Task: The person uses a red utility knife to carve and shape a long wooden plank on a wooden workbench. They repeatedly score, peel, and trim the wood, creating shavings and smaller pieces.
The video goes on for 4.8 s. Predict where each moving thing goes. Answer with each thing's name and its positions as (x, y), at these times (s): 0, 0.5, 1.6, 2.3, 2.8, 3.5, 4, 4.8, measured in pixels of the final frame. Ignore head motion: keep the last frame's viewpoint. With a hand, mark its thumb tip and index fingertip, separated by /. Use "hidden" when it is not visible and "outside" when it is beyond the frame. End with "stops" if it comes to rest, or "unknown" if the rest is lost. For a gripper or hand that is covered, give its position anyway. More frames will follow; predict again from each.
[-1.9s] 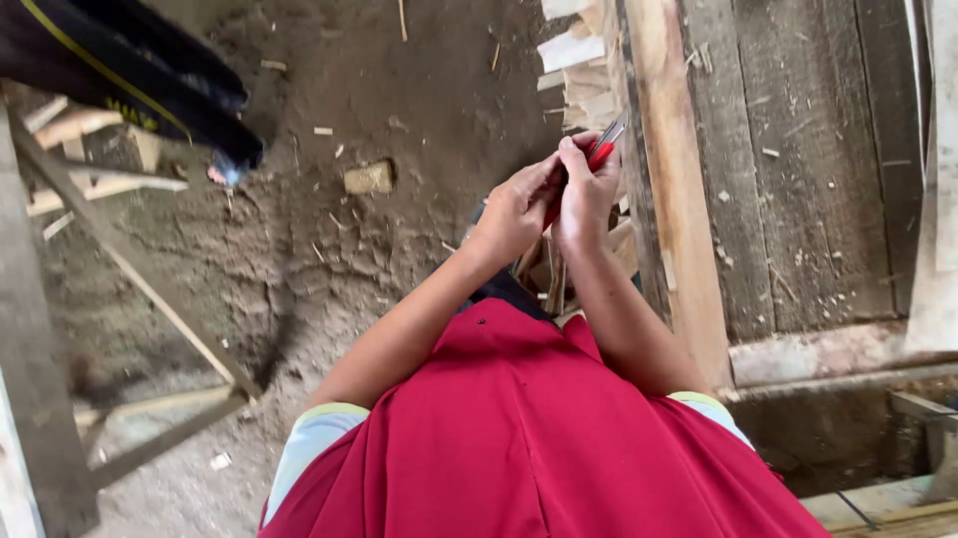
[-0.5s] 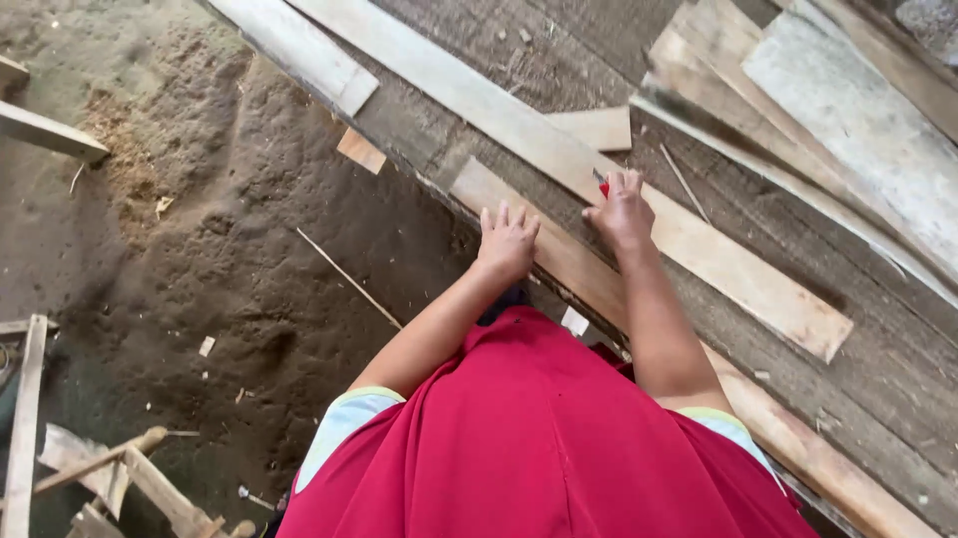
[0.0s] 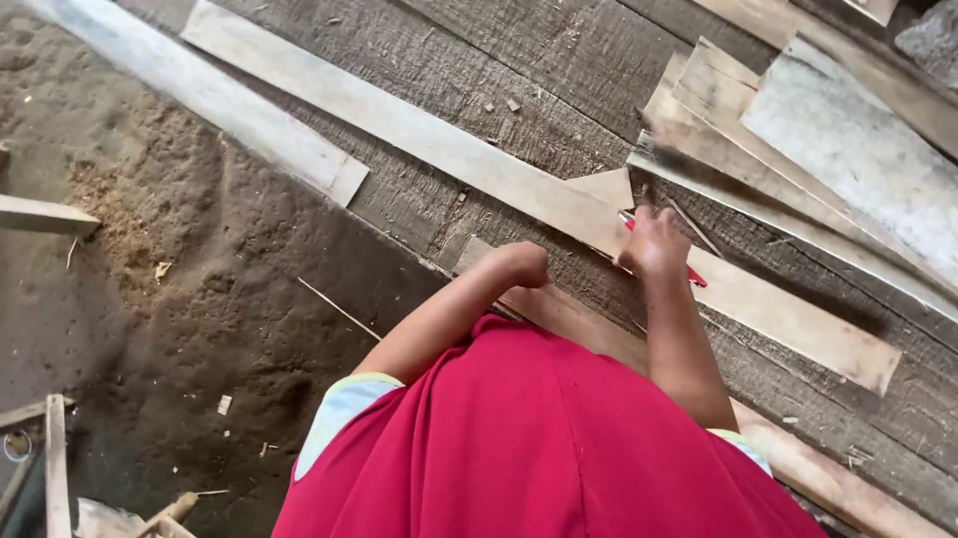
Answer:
red utility knife: (659, 248) (506, 184) (545, 193) (601, 236) (499, 214) (490, 216) (495, 216) (569, 219)
long pale wood strip: (539, 194) (538, 204) (628, 259) (634, 289) (606, 273) (600, 277) (602, 277) (644, 315)
left hand: (545, 277)/(538, 277) (469, 209)/(468, 212) (492, 218)/(517, 163) (474, 222)/(500, 173) (386, 178)/(405, 125) (389, 158)/(395, 138) (385, 153)/(391, 132) (486, 208)/(506, 189)
right hand: (624, 269)/(642, 227) (474, 191)/(483, 143) (523, 182)/(538, 186) (582, 243)/(595, 235) (470, 223)/(489, 180) (459, 210)/(483, 188) (475, 220)/(483, 192) (554, 220)/(567, 219)

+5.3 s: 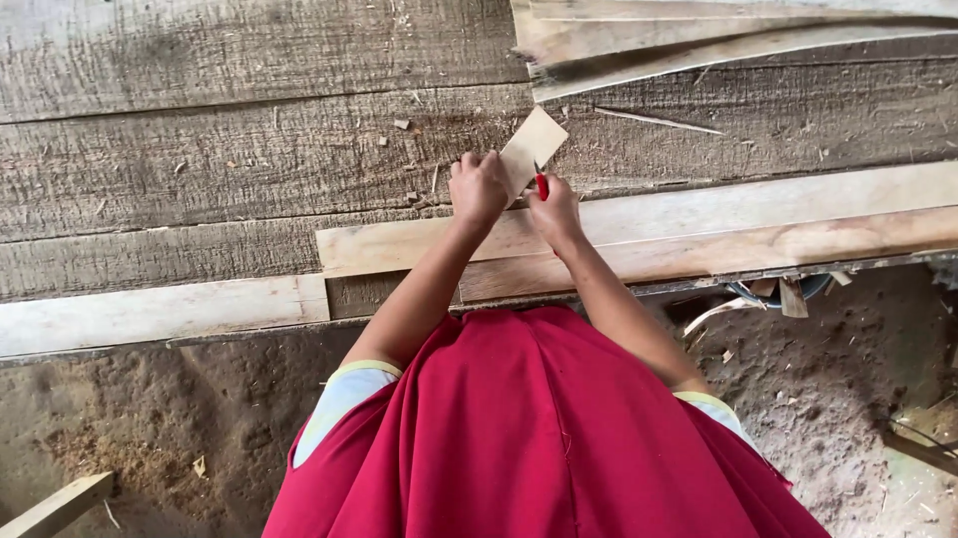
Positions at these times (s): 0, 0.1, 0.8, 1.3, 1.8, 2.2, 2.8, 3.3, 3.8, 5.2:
red utility knife: (542, 188) (542, 188) (478, 242) (475, 233) (472, 233) (471, 234) (462, 196) (466, 211) (476, 250) (491, 251)
long pale wood strip: (644, 215) (644, 215) (598, 224) (573, 224) (568, 227) (572, 231) (598, 230) stops
small rectangular tan wood piece: (528, 149) (524, 149) (415, 162) (415, 162) (415, 162) (415, 162) (415, 162) (418, 163) (426, 229) (430, 233)
left hand: (493, 182)/(494, 156) (497, 175)/(496, 163) (343, 220)/(352, 201) (328, 258)/(328, 248) (334, 252)/(321, 242) (342, 251)/(343, 230) (417, 221)/(409, 209) (414, 202)/(402, 191) (416, 270)/(417, 226) (437, 277)/(435, 223)
right hand: (525, 195)/(533, 184) (521, 195)/(528, 182) (476, 277)/(471, 228) (474, 266)/(471, 222) (472, 260)/(466, 222) (463, 251)/(462, 218) (456, 216)/(451, 195) (441, 212)/(446, 187) (465, 266)/(467, 245) (477, 253)/(485, 245)

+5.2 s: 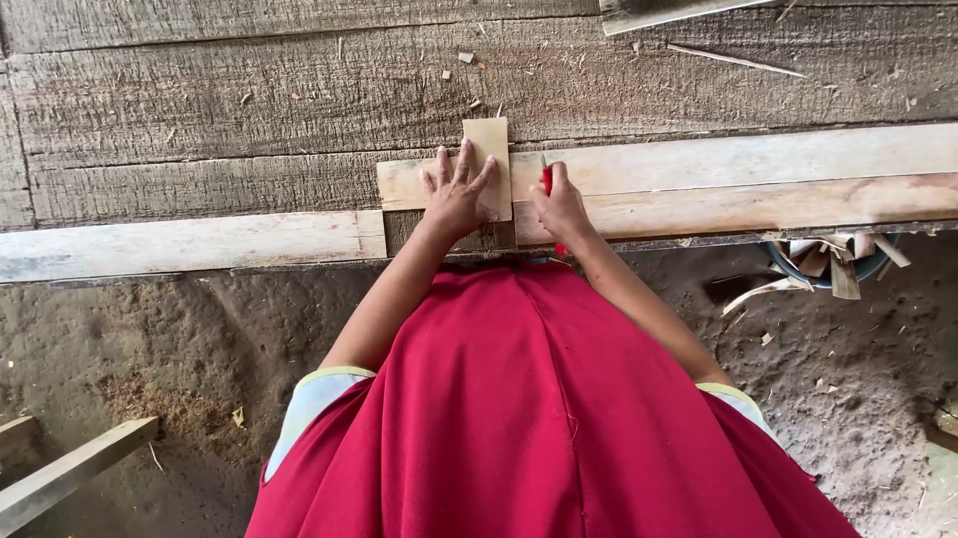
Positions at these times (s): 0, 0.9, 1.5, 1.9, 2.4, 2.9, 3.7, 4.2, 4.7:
red utility knife: (549, 188) (523, 220) (523, 251) (524, 251) (521, 219) (520, 213) (529, 247) (525, 221) (522, 212)
right hand: (535, 190)/(542, 183) (502, 175)/(512, 174) (510, 211)/(519, 211) (510, 225)/(519, 223) (501, 177)/(513, 176) (499, 180)/(509, 179) (509, 219)/(520, 225) (504, 170)/(515, 172) (493, 162)/(509, 168)

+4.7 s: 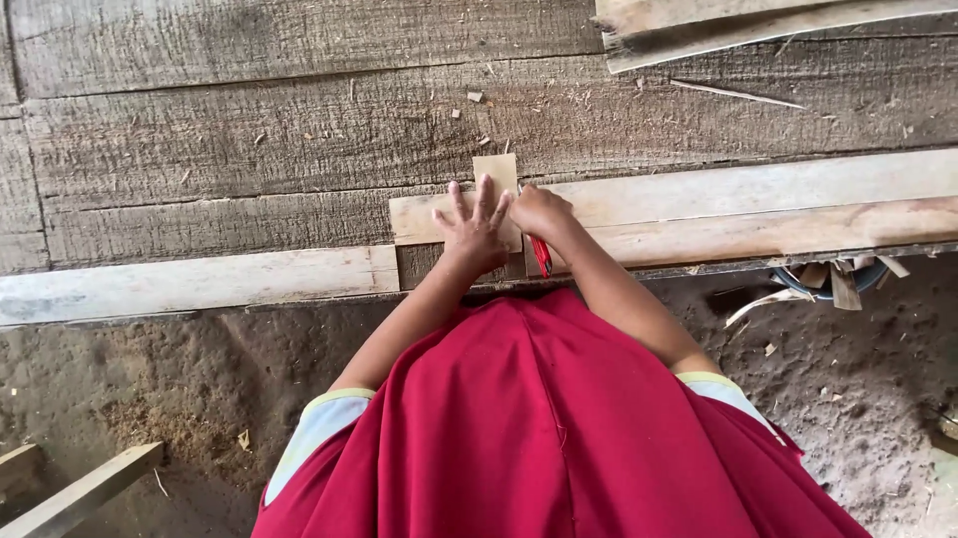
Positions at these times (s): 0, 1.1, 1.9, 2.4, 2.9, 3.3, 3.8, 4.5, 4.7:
red utility knife: (537, 247) (544, 258) (570, 186) (539, 196) (504, 214) (496, 208) (506, 214) (509, 223) (509, 224)
long pale wood strip: (674, 196) (674, 196) (674, 196) (738, 199) (760, 177) stops
small rectangular tan wood piece: (497, 202) (499, 200) (555, 137) (570, 111) stops
short wood strip offcut: hidden hidden (457, 218) (456, 217) (453, 220) (447, 220) (459, 249) (462, 255) (463, 256)
left hand: (507, 247)/(506, 195) (495, 247)/(504, 199) (470, 237)/(473, 198) (462, 234)/(473, 196) (425, 227)/(426, 200) (398, 220)/(398, 204) (399, 240)/(406, 219) (411, 240)/(417, 236) (410, 242)/(416, 238)
right hand: (510, 200)/(524, 203) (536, 231)/(543, 224) (560, 161)/(586, 145) (519, 230)/(529, 186) (503, 239)/(500, 205) (497, 239)/(500, 196) (500, 235)/(502, 225) (511, 248)/(508, 229) (510, 251)/(509, 230)

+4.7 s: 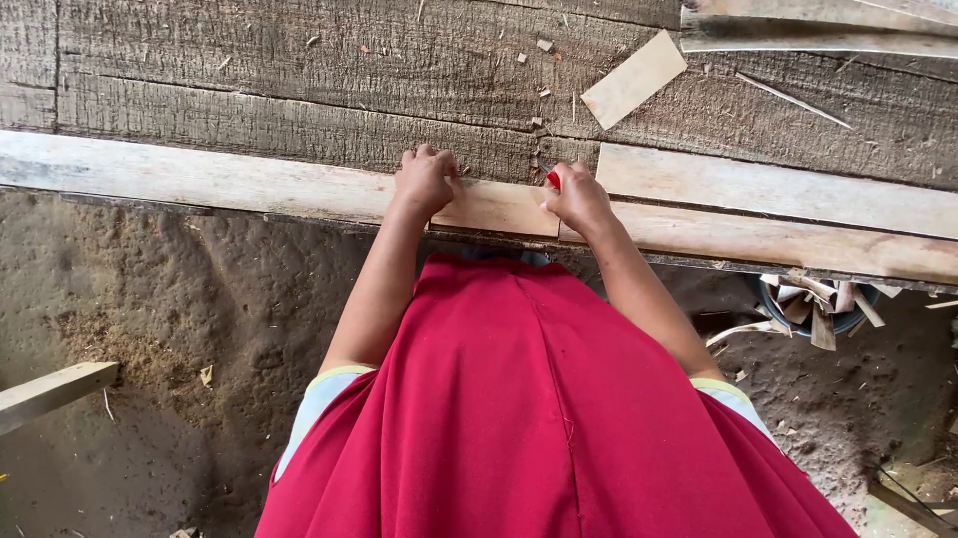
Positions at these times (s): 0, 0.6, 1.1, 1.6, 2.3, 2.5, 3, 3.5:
red utility knife: (552, 181) (554, 184) (568, 186) (574, 192) (562, 202) (569, 200) (638, 143) (647, 147)
left hand: (445, 183)/(452, 180) (446, 188)/(450, 178) (492, 218)/(495, 188) (491, 221)/(501, 184) (492, 215)/(502, 189) (498, 212)/(505, 190) (559, 169)/(559, 151) (600, 141)/(598, 120)
right hand: (548, 209)/(550, 188) (550, 210)/(551, 194) (563, 216)/(564, 192) (575, 216)/(575, 193) (551, 230)/(558, 192) (550, 225)/(562, 188) (638, 159)/(636, 146) (646, 179)/(649, 148)

